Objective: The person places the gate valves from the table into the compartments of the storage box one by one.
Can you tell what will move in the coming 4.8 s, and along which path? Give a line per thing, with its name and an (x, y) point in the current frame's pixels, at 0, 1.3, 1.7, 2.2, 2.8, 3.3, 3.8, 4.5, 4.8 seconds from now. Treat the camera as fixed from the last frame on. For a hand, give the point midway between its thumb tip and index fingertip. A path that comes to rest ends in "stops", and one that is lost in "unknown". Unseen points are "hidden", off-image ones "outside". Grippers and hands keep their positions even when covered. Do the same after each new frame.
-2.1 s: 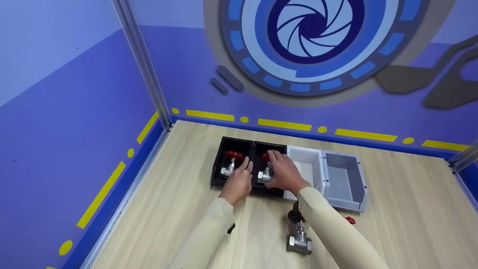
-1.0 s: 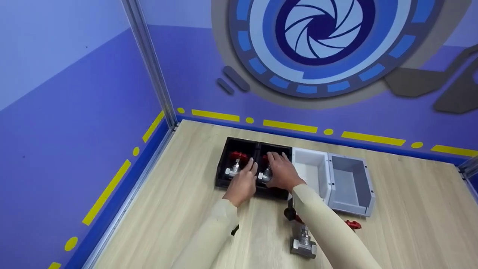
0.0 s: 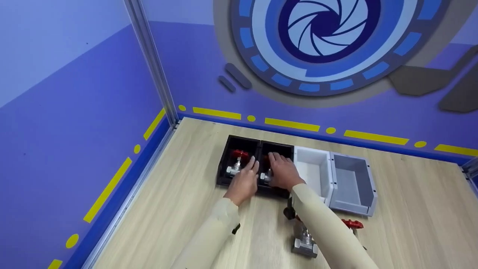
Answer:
left hand: (260, 171) (260, 171) (260, 171) (260, 171) (265, 170) (282, 173) (292, 177) (295, 180) (296, 180)
right hand: (271, 170) (271, 168) (275, 170) (282, 175) (298, 182) (304, 190) (308, 202) (304, 223) (302, 232)

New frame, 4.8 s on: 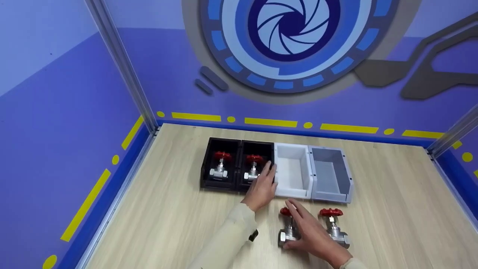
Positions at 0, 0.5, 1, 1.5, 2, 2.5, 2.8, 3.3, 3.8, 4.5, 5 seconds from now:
silver gate valve with red handwheel: (290, 228) (290, 228) (290, 228) (292, 228) (292, 225) (295, 218) (296, 214) (297, 206) (296, 199) (294, 193) (293, 189)
right hand: (287, 225) (287, 229) (288, 228) (289, 228) (291, 224) (291, 218) (292, 214) (294, 207) (293, 200) (291, 194) (289, 190)

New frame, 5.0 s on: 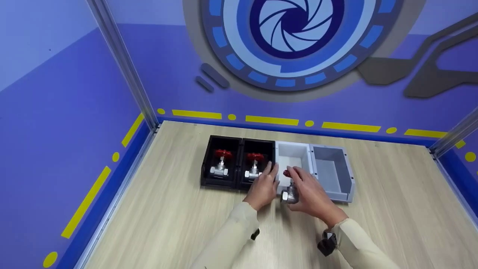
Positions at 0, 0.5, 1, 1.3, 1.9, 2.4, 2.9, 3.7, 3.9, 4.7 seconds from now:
silver gate valve with red handwheel: (294, 188) (293, 184) (292, 180) (292, 178) (295, 172) (295, 168) (293, 165) (290, 169) stops
right hand: (290, 188) (290, 185) (290, 181) (289, 179) (292, 174) (292, 170) (290, 168) (286, 171) stops

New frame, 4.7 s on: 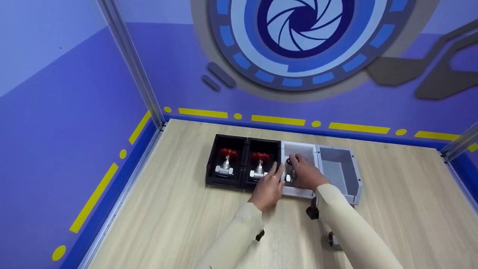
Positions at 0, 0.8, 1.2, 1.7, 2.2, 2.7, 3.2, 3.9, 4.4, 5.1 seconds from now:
silver gate valve with red handwheel: (335, 236) (335, 236) (335, 236) (335, 236) (335, 236) (335, 236) (335, 236) (342, 230) stops
left hand: (286, 175) (285, 175) (285, 175) (292, 176) (307, 179) (317, 181) (323, 182) (324, 183) (321, 178) (321, 178)
right hand: (291, 172) (295, 170) (306, 173) (320, 188) (330, 202) (333, 217) (337, 230) stops

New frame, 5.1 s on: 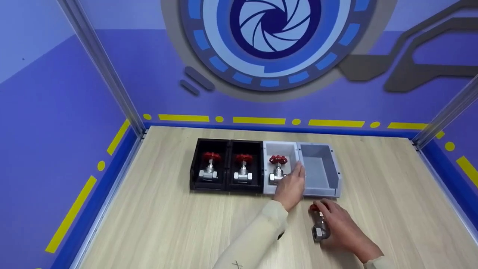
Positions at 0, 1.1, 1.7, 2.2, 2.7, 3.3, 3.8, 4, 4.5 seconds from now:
silver gate valve with red handwheel: (323, 223) (327, 211) (328, 203) (327, 195) (327, 187) (325, 180) (323, 177) (322, 174) (322, 172)
right hand: (320, 222) (322, 213) (324, 204) (323, 198) (323, 189) (320, 183) (318, 179) (318, 177) (318, 175)

